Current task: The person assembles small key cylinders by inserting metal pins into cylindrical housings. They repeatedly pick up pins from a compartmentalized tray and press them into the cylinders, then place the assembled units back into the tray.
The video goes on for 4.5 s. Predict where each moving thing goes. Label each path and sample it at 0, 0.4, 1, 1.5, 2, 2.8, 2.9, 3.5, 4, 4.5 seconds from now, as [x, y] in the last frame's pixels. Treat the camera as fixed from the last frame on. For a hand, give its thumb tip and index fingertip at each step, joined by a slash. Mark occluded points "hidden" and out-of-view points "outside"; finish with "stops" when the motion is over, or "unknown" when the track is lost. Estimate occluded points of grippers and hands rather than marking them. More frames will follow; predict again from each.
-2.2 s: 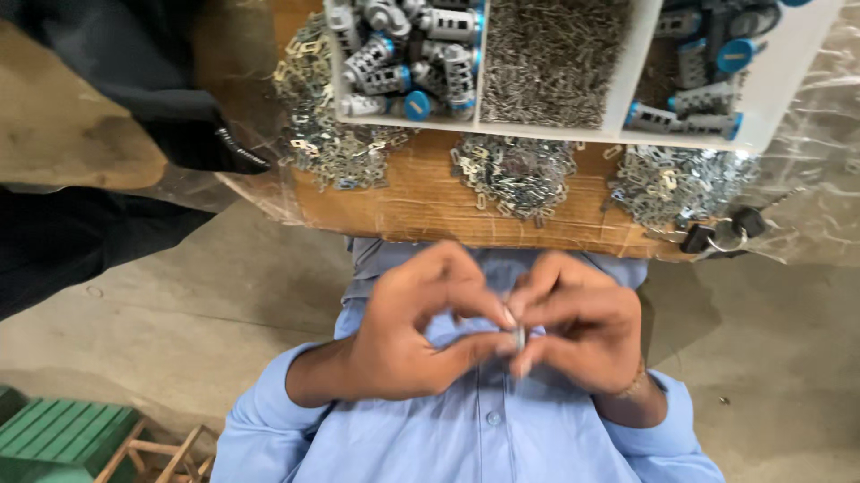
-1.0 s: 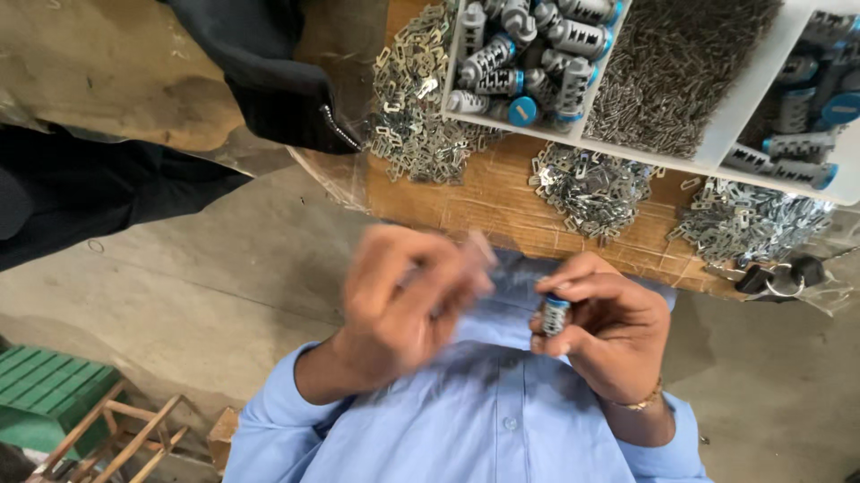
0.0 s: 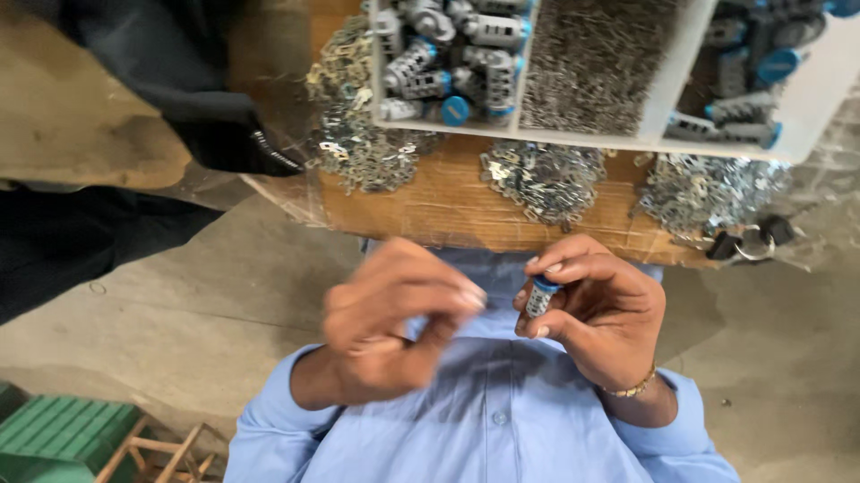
grey lock cylinder with blue cap: [539, 298] [544, 306] [817, 322] [544, 306] hidden hidden hidden hidden hidden hidden
black-headed keys on a ring: [750, 240] [750, 240] [750, 240] [468, 335] hidden hidden hidden hidden hidden hidden
grey lock cylinder with blue cap: hidden hidden hidden hidden hidden outside outside [701, 39] [669, 79] [691, 48]
left hand: [469, 297]/[473, 289] [522, 318]/[542, 314] [714, 260]/[759, 235] [518, 340]/[512, 304] [524, 213]/[561, 186] [597, 63]/[602, 33] [587, 73]/[599, 38] [607, 83]/[642, 43] [633, 89]/[655, 46] [615, 67]/[615, 20]
right hand: [534, 319]/[551, 273] [536, 330]/[556, 285] [812, 337]/[819, 312] [553, 315]/[544, 295] [667, 147]/[706, 116] [777, 14]/outside outside [691, 79]/[733, 6] [648, 104]/[696, 50] [664, 87]/outside

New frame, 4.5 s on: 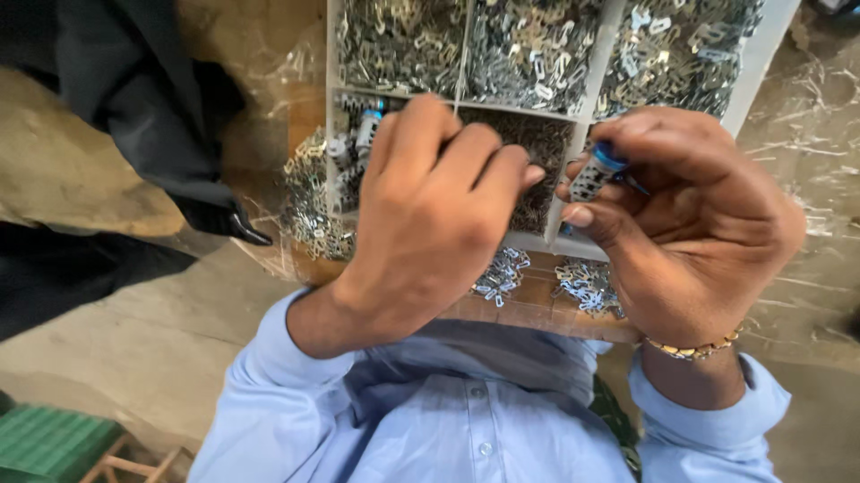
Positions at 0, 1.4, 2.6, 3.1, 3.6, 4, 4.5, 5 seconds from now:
grey lock cylinder with blue cap: [595, 172] [569, 194] [584, 170] [566, 183] [563, 192] [560, 190] [568, 189] [586, 167]
left hand: [538, 178]/[532, 146] [536, 197]/[524, 177] [520, 170]/[512, 152] [549, 191]/[535, 172] [561, 192]/[539, 184] [558, 192]/[535, 178] [532, 201]/[506, 187] [520, 174]/[512, 150]
right hand: [576, 198]/[630, 132] [556, 202]/[601, 177] [557, 197]/[599, 145] [554, 198]/[598, 160] [540, 204]/[585, 184] [541, 202]/[580, 178] [550, 206]/[595, 182] [563, 196]/[613, 146]

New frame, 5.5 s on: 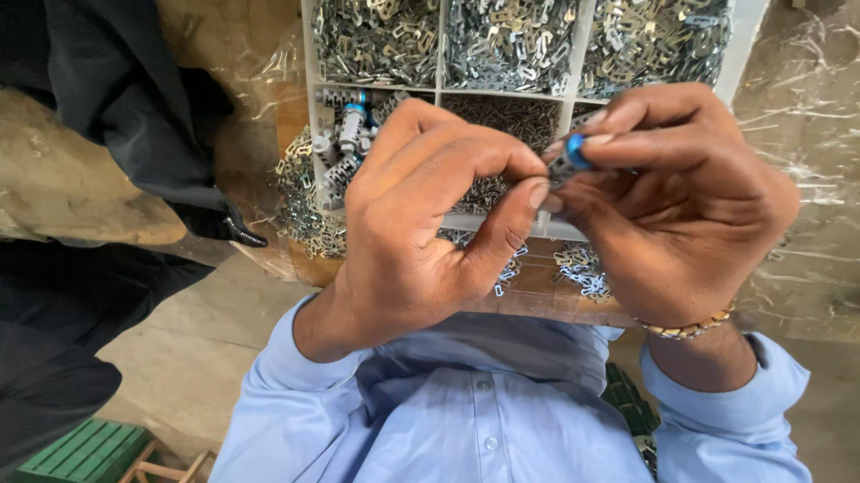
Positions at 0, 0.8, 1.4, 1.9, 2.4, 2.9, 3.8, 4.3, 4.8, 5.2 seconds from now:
grey lock cylinder with blue cap: [568, 158] [588, 142] [562, 178] [765, 334] [598, 344] [800, 365] [546, 376] [513, 382] [494, 381] [495, 381]
left hand: [531, 184]/[521, 171] [530, 164]/[520, 153] [539, 189]/[527, 168] [634, 266]/[640, 255] [838, 200]/outside [606, 321]/[630, 300] [431, 334]/[455, 314] [449, 286]/[413, 227] [459, 264]/[416, 221] [428, 298]/[414, 246]
right hand: [554, 177]/[596, 147] [565, 172]/[623, 115] [545, 189]/[583, 178] [726, 361]/[813, 333] [580, 362]/[618, 338] [747, 363]/[825, 355] [537, 397]/[557, 361] [511, 399]/[520, 370] [491, 400]/[503, 372] [489, 399]/[502, 372]

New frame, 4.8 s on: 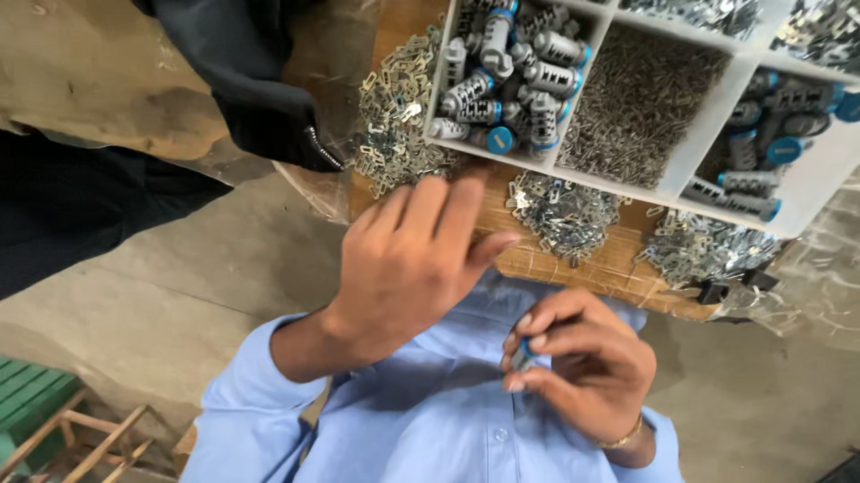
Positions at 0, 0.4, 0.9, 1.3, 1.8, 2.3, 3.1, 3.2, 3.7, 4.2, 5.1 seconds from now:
grey lock cylinder with blue cap: [521, 356] [524, 356] [557, 357] [558, 348] [590, 358] [559, 340] [584, 360] [597, 363] [563, 371] [553, 347] [543, 339]
left hand: [517, 228]/[477, 175] [470, 261]/[469, 203] [467, 273]/[480, 267] [561, 349]/[591, 341] [564, 307]/[580, 267] [546, 348]/[559, 339] [578, 303]/[599, 264] [592, 273]/[602, 208] [527, 290]/[555, 268] [558, 350]/[572, 344] [445, 265]/[453, 261]
right hand: [515, 375]/[534, 347] [514, 373]/[534, 347] [537, 372]/[574, 340] [538, 366]/[570, 329] [575, 379]/[607, 342] [542, 360]/[575, 324] [559, 387]/[592, 347] [581, 387]/[611, 349] [545, 389]/[579, 357] [537, 368]/[565, 330] [533, 365]/[556, 318]

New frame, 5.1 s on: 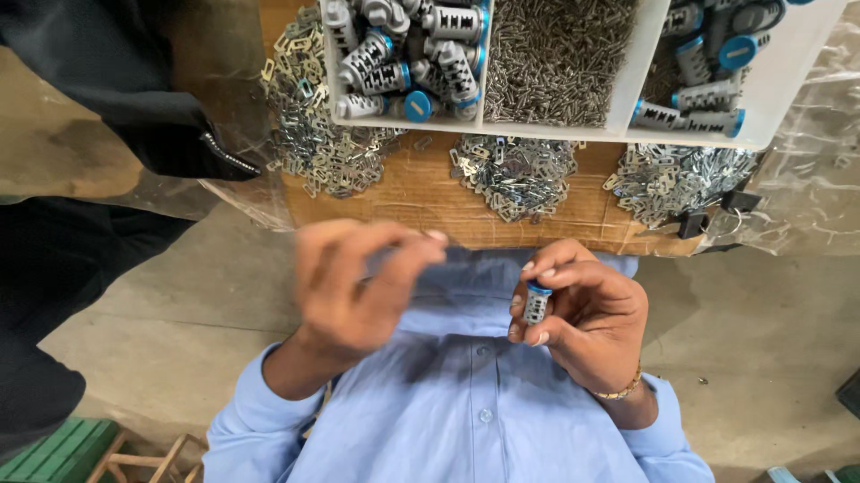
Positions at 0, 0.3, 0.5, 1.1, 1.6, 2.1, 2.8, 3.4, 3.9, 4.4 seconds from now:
grey lock cylinder with blue cap: [536, 303] [534, 298] [535, 296] [510, 321] [534, 302] [536, 294] [543, 283] [524, 308] [520, 294] [526, 347]
left hand: [420, 250]/[424, 245] [470, 309]/[495, 297] [482, 298]/[482, 294] [507, 321]/[502, 283] [458, 212]/[413, 172] [422, 264]/[440, 229] [502, 306]/[504, 299] [494, 294]/[505, 273] [479, 308]/[483, 300] [525, 359]/[549, 296]
right hand: [531, 332]/[545, 280] [528, 326]/[545, 280] [528, 317]/[547, 274] [511, 352]/[512, 304] [530, 327]/[542, 283] [526, 324]/[544, 273] [533, 310]/[551, 265] [527, 328]/[529, 286] [517, 318]/[525, 275] [525, 374]/[525, 329]

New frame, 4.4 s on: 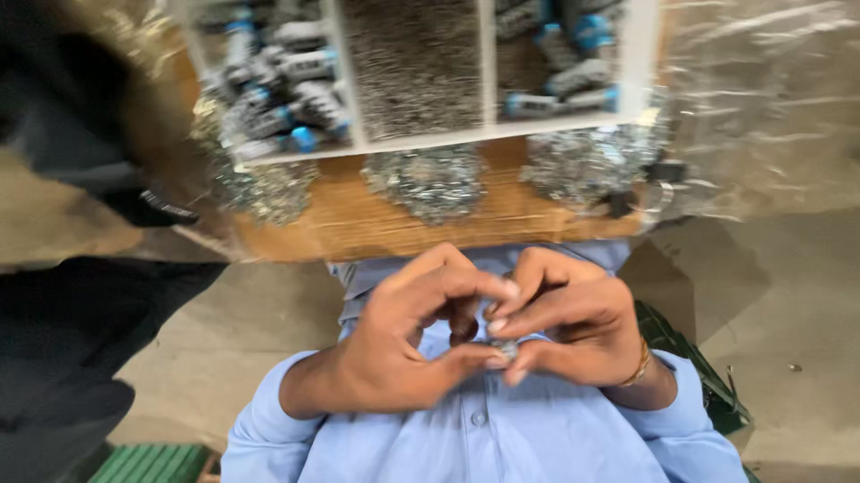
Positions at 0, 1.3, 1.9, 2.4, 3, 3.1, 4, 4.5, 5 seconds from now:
grey lock cylinder with blue cap: [504, 346] [500, 329] [517, 320] [519, 311] [501, 351] hidden hidden hidden hidden
black-headed keys on a ring: [644, 192] [419, 318] [412, 344] [431, 362] [446, 349] [418, 348] hidden hidden hidden
grey lock cylinder with blue cap: hidden hidden hidden hidden hidden hidden outside [520, 42] [508, 75]
left hand: [499, 358]/[512, 293] [457, 304]/[450, 280] [448, 381]/[460, 322] [462, 367]/[472, 345] [453, 389]/[497, 387] [420, 387]/[456, 382] [437, 52]/[427, 34] [471, 65]/[446, 32] [462, 80]/[431, 47]
right hand: [514, 373]/[507, 328] [511, 328]/[496, 271] [527, 321]/[512, 267] [528, 313]/[518, 266] [511, 353]/[512, 295] [505, 323]/[523, 259] outside [506, 78]/outside [494, 99]/[532, 49]

